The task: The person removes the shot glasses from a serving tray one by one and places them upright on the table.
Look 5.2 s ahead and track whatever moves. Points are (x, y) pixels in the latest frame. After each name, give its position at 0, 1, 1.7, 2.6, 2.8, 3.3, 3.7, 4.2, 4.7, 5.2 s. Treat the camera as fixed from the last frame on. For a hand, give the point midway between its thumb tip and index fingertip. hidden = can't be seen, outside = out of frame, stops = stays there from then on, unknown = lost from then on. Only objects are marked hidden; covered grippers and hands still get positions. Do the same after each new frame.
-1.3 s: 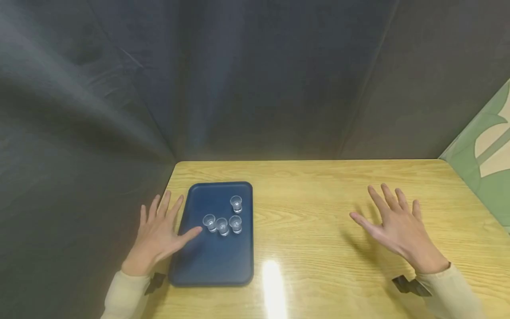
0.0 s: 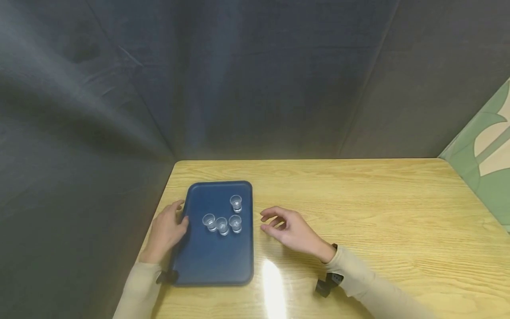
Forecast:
clear shot glass: (236, 223) (236, 223) (236, 224) (251, 215) (260, 213) (285, 209) (308, 206) (332, 204) (354, 199) (363, 200)
right hand: (267, 222) (241, 225) (240, 225) (255, 216) (263, 214) (291, 208) (313, 205) (339, 202) (361, 197) (370, 197)

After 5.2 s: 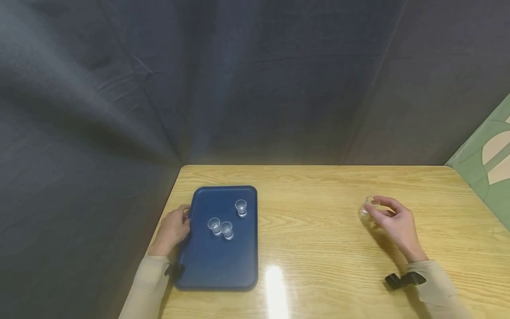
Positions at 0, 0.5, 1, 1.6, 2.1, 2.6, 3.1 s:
right hand: (376, 204) (374, 205) (374, 204) (375, 202) (358, 196) (325, 197) (299, 206)

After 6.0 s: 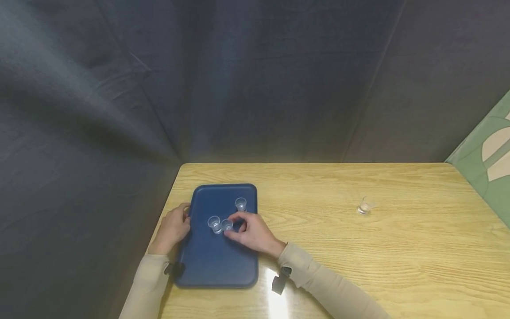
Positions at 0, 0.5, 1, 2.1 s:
clear shot glass: (227, 227) (229, 226) (242, 225) (271, 215)
right hand: (232, 229) (234, 228) (246, 226) (276, 213)

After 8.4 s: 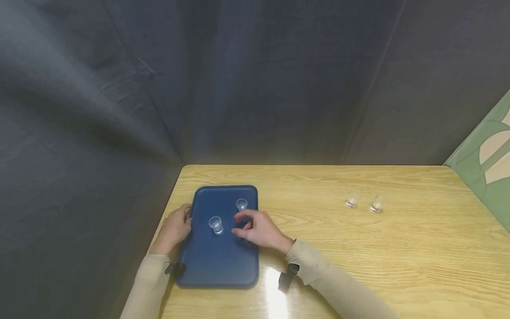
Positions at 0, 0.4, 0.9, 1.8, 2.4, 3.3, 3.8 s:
clear shot glass: (216, 225) (216, 225) (216, 224) (217, 225) (229, 226) (258, 221) (275, 215)
right hand: (239, 226) (228, 225) (222, 225) (221, 226) (233, 227) (262, 221) (280, 212)

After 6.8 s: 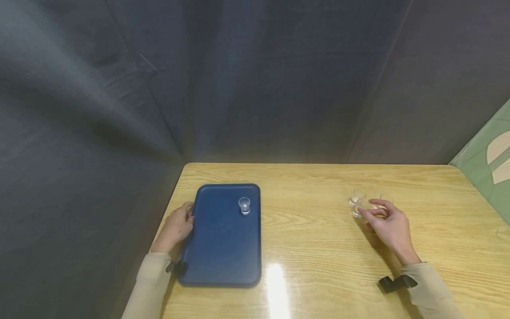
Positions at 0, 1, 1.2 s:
right hand: (371, 204) (327, 205) (315, 206)

